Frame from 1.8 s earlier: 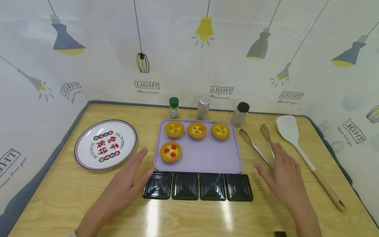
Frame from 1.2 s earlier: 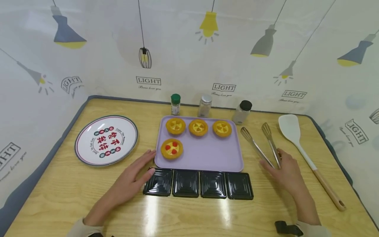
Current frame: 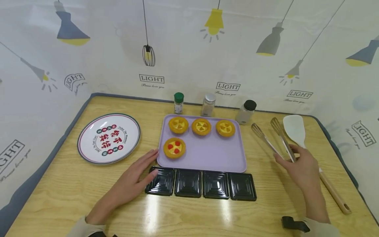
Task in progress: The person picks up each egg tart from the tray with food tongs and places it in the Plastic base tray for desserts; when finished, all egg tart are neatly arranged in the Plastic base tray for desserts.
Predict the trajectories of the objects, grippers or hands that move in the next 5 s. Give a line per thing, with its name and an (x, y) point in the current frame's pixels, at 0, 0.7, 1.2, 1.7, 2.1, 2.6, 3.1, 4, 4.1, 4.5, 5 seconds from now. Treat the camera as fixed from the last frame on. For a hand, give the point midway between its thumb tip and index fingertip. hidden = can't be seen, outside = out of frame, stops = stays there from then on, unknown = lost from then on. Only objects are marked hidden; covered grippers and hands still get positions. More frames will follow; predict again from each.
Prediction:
metal food tongs: (274, 140) (245, 140) (243, 138) (242, 139) (243, 139) (241, 135) (211, 166) (192, 182) stops
egg tart with yellow fruit: (226, 128) (226, 128) (226, 128) (226, 128) (226, 128) (219, 122) (177, 159) (162, 182) stops
right hand: (277, 148) (252, 147) (249, 146) (249, 147) (249, 147) (246, 145) (220, 169) (203, 182) stops

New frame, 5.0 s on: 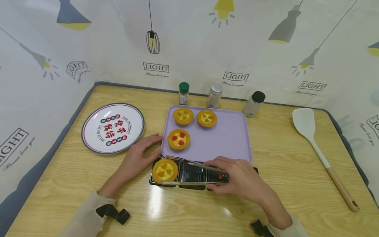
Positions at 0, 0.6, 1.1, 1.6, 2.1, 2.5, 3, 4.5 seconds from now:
metal food tongs: (194, 174) (212, 149) (228, 125) (226, 128) (224, 129) (224, 129) (225, 128) (228, 169)
egg tart with yellow fruit: (207, 118) (207, 118) (207, 118) (207, 118) (207, 118) (207, 119) (206, 117) (189, 212)
right hand: (205, 173) (218, 154) (234, 133) (233, 135) (231, 137) (231, 137) (231, 136) (235, 173)

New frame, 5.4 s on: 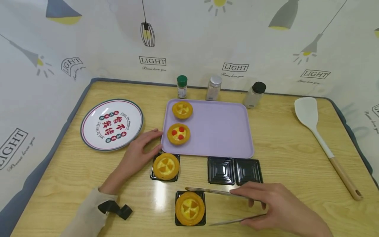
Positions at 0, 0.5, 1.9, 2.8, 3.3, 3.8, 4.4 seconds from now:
metal food tongs: (228, 207) (224, 198) (207, 136) (200, 138) (201, 135) (245, 140) (257, 174)
egg tart with yellow fruit: (190, 209) (191, 198) (193, 171) stops
egg tart with red berries: (179, 134) (179, 134) (179, 134) (178, 134) (178, 130) (212, 129) (221, 166)
black square plastic dessert base: (190, 209) (192, 200) (193, 176) stops
right hand: (234, 203) (232, 197) (217, 141) (209, 141) (211, 138) (251, 147) (263, 177)

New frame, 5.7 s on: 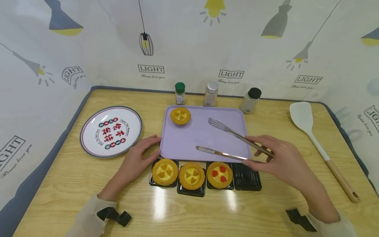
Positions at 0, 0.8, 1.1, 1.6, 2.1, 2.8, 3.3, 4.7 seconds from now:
metal food tongs: (238, 145) (200, 120) (200, 120) (200, 120) (218, 119) (287, 168) (290, 187) (274, 133)
egg tart with yellow fruit: (181, 117) (181, 117) (181, 116) (180, 115) (190, 109) (242, 153) (247, 173) (249, 176)
right hand: (242, 150) (209, 125) (209, 125) (208, 124) (226, 125) (292, 171) (294, 189) (277, 141)

